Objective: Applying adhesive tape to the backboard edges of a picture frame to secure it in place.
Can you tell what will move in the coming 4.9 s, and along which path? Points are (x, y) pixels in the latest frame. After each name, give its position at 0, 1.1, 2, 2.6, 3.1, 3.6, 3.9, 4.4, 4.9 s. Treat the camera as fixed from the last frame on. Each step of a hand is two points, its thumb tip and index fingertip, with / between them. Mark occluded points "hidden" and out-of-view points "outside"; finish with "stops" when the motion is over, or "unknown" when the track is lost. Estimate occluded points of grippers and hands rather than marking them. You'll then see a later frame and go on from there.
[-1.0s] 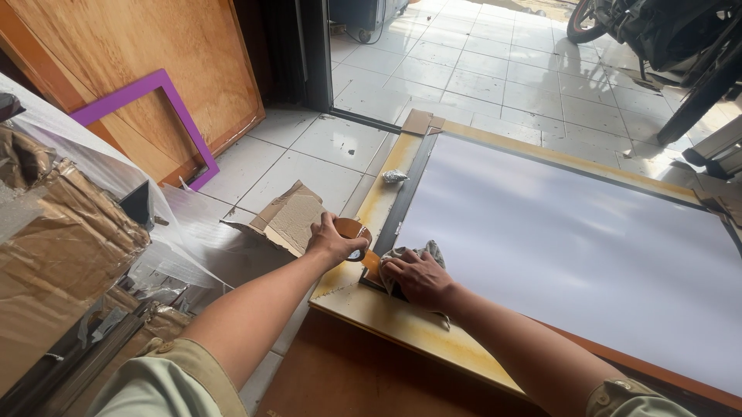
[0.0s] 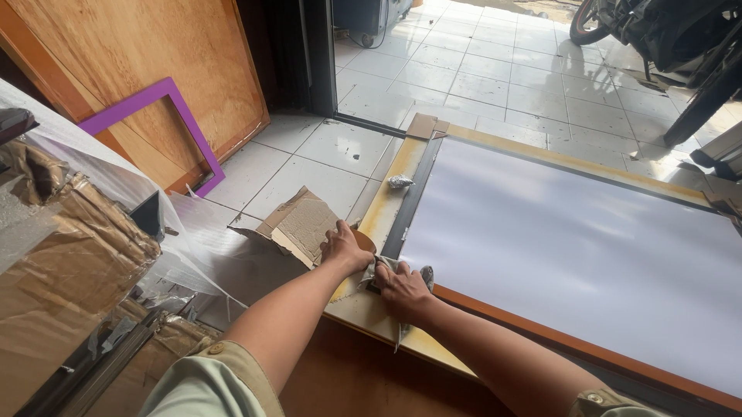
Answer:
gray crumpled rag: (401, 276) (461, 310) (660, 371) (430, 279) (496, 310) outside (724, 393) outside outside
left hand: (368, 257)/(346, 230) (367, 301)/(383, 282) (404, 322)/(434, 296) (373, 312)/(384, 286) (412, 337)/(443, 305) (589, 403)/(589, 353) outside/(641, 368) outside/(650, 370) outside/(630, 395)
right hand: (391, 293)/(385, 279) (473, 343)/(449, 311) (691, 416)/(646, 366) (420, 315)/(400, 284) (497, 341)/(469, 312) outside outside/(696, 383) outside outside

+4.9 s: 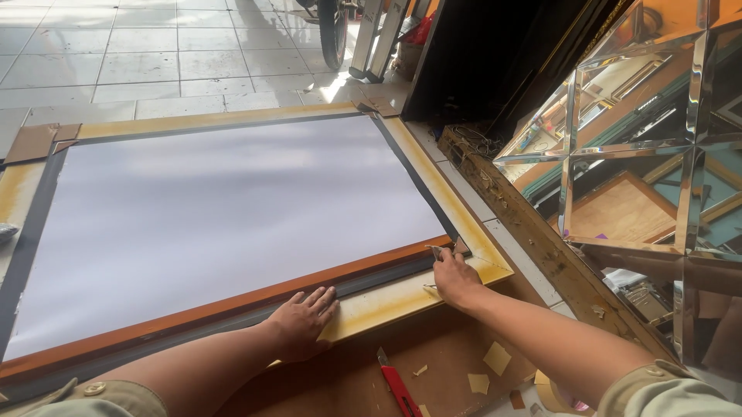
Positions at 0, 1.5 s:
red utility knife: (399, 388) (5, 384)
left hand: (331, 344)/(338, 303) outside
right hand: (447, 278)/(442, 276) outside/(21, 406)

